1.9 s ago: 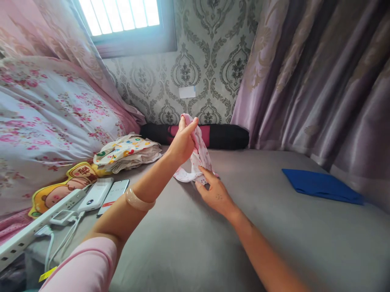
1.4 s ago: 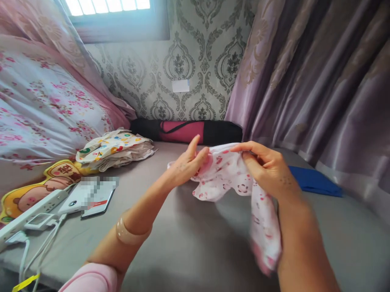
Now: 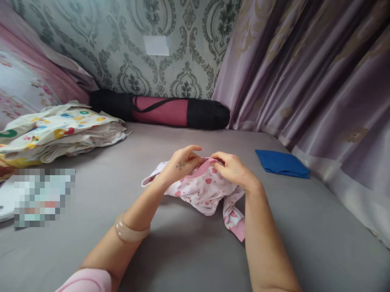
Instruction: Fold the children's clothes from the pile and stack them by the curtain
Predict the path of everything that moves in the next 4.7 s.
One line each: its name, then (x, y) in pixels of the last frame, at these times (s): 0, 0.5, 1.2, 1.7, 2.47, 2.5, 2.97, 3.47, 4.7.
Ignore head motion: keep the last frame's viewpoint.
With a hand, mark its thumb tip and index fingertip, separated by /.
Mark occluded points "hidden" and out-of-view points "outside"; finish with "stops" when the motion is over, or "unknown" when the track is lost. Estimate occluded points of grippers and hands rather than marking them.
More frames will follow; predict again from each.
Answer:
pink patterned child's long-sleeve shirt: (204, 187) (203, 184) (203, 180) (200, 182) (178, 170) (179, 168) (196, 160) (204, 160) (190, 153)
left hand: (202, 159)/(203, 152) (186, 171)/(190, 166) (184, 157)/(184, 161) (178, 151)/(176, 150) (133, 76)/(137, 81) (136, 78)/(140, 83) (160, 103)/(158, 102) (175, 87)/(176, 85) (166, 86)/(164, 84)
right hand: (212, 162)/(208, 163) (220, 160)/(214, 158) (221, 159)/(217, 157) (224, 165)/(221, 162) (253, 104)/(244, 102) (248, 105)/(242, 102) (250, 132)/(241, 129) (247, 124)/(237, 122) (247, 113)/(241, 115)

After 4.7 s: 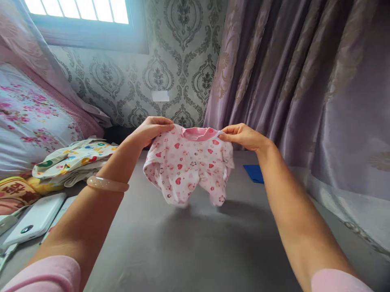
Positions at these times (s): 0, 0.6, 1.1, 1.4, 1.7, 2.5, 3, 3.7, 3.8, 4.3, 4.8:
pink patterned child's long-sleeve shirt: (190, 163) (192, 157) (198, 151) (203, 166) (197, 224) (197, 221) (195, 212) (194, 214) (194, 213) (192, 207) (192, 204)
left hand: (175, 125)/(173, 123) (175, 124)/(174, 124) (167, 116)/(169, 113) (141, 119)/(146, 107) (164, 143)/(165, 143) (180, 173)/(179, 174) (184, 170)/(184, 169) (186, 167)/(184, 167) (187, 167)/(185, 168) (167, 173)/(163, 174) (155, 190)/(151, 186)
right hand: (220, 136)/(219, 137) (220, 129)/(221, 131) (239, 122)/(236, 118) (270, 124)/(264, 113) (233, 143)/(231, 144) (211, 174)/(213, 177) (205, 169)/(203, 167) (199, 169)/(200, 166) (198, 169)/(200, 165) (194, 181)/(195, 175) (201, 184)/(199, 176)

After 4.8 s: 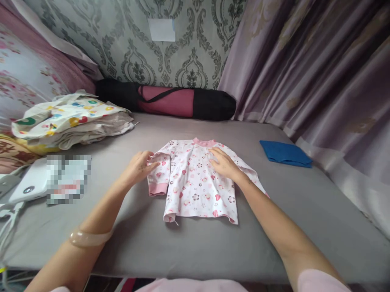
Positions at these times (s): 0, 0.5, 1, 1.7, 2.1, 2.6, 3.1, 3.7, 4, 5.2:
left hand: (158, 162)/(154, 156) (152, 167)/(144, 170) (172, 186)/(165, 193) (169, 188)/(159, 187) (167, 174)/(160, 180) (173, 154)/(172, 156) (173, 156)/(172, 153) (172, 159)/(173, 157) (166, 170)/(162, 168) (157, 184)/(152, 183)
right hand: (211, 159)/(208, 150) (241, 194)/(241, 202) (232, 206)/(238, 214) (238, 205)/(239, 203) (238, 186)/(239, 194) (229, 169)/(229, 171) (232, 173)/(227, 167) (233, 176)/(227, 165) (233, 180)/(232, 170) (237, 201)/(233, 202)

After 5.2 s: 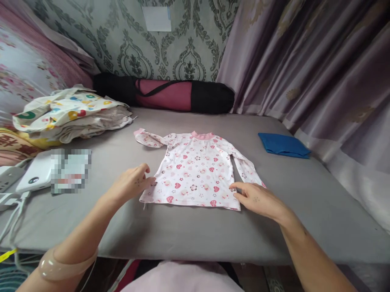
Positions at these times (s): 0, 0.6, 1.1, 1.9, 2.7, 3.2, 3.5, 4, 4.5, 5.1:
left hand: (157, 174)/(152, 174) (189, 158)/(189, 149) (166, 177)/(169, 164) (217, 142)/(222, 143) (226, 146)/(224, 144) (231, 152)/(224, 146) (231, 154)/(224, 146) (233, 155)/(226, 142) (233, 155)/(230, 144) (226, 144)/(228, 141)
right hand: (234, 189)/(230, 191) (200, 161)/(201, 150) (207, 206)/(202, 186) (259, 182)/(262, 187) (292, 159)/(284, 161) (275, 154)/(269, 155) (231, 140)/(229, 141) (228, 139)/(227, 139) (247, 150)/(244, 148) (251, 168)/(246, 167)

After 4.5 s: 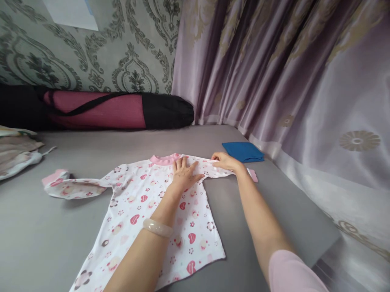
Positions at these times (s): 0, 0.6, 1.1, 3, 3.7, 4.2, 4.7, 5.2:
pink patterned child's long-sleeve shirt: (155, 211) (156, 210) (157, 210) (157, 224) (158, 221) (158, 221) (156, 214) (155, 211)
left hand: (202, 175)/(197, 162) (192, 164)/(195, 160) (193, 165)/(200, 159) (66, 291)/outside (140, 273)/(137, 217) (127, 244)/(130, 222) (194, 161)/(198, 160) (197, 159)/(197, 158)
right hand: (215, 165)/(211, 163) (223, 188)/(218, 187) (227, 180)/(224, 179) (210, 225)/(224, 233) (158, 258)/(148, 228) (208, 267)/(194, 263) (239, 178)/(237, 175) (258, 168)/(257, 168)

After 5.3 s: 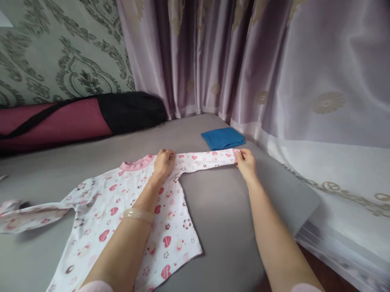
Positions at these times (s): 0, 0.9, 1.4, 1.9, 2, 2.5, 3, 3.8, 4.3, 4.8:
left hand: (173, 156)/(176, 155) (186, 170)/(185, 160) (187, 177)/(188, 167) (184, 160)/(188, 156) (185, 160)/(188, 158) (187, 161)/(193, 159) (190, 161)/(195, 160) (183, 156)/(186, 156) (184, 154)/(187, 156) (178, 151)/(181, 152)
right hand: (236, 152)/(237, 151) (199, 174)/(197, 164) (216, 165)/(217, 157) (207, 156)/(201, 152) (206, 156)/(202, 153) (207, 157)/(202, 158) (205, 158)/(205, 160) (205, 154)/(203, 157) (203, 149)/(200, 152) (203, 150)/(200, 150)

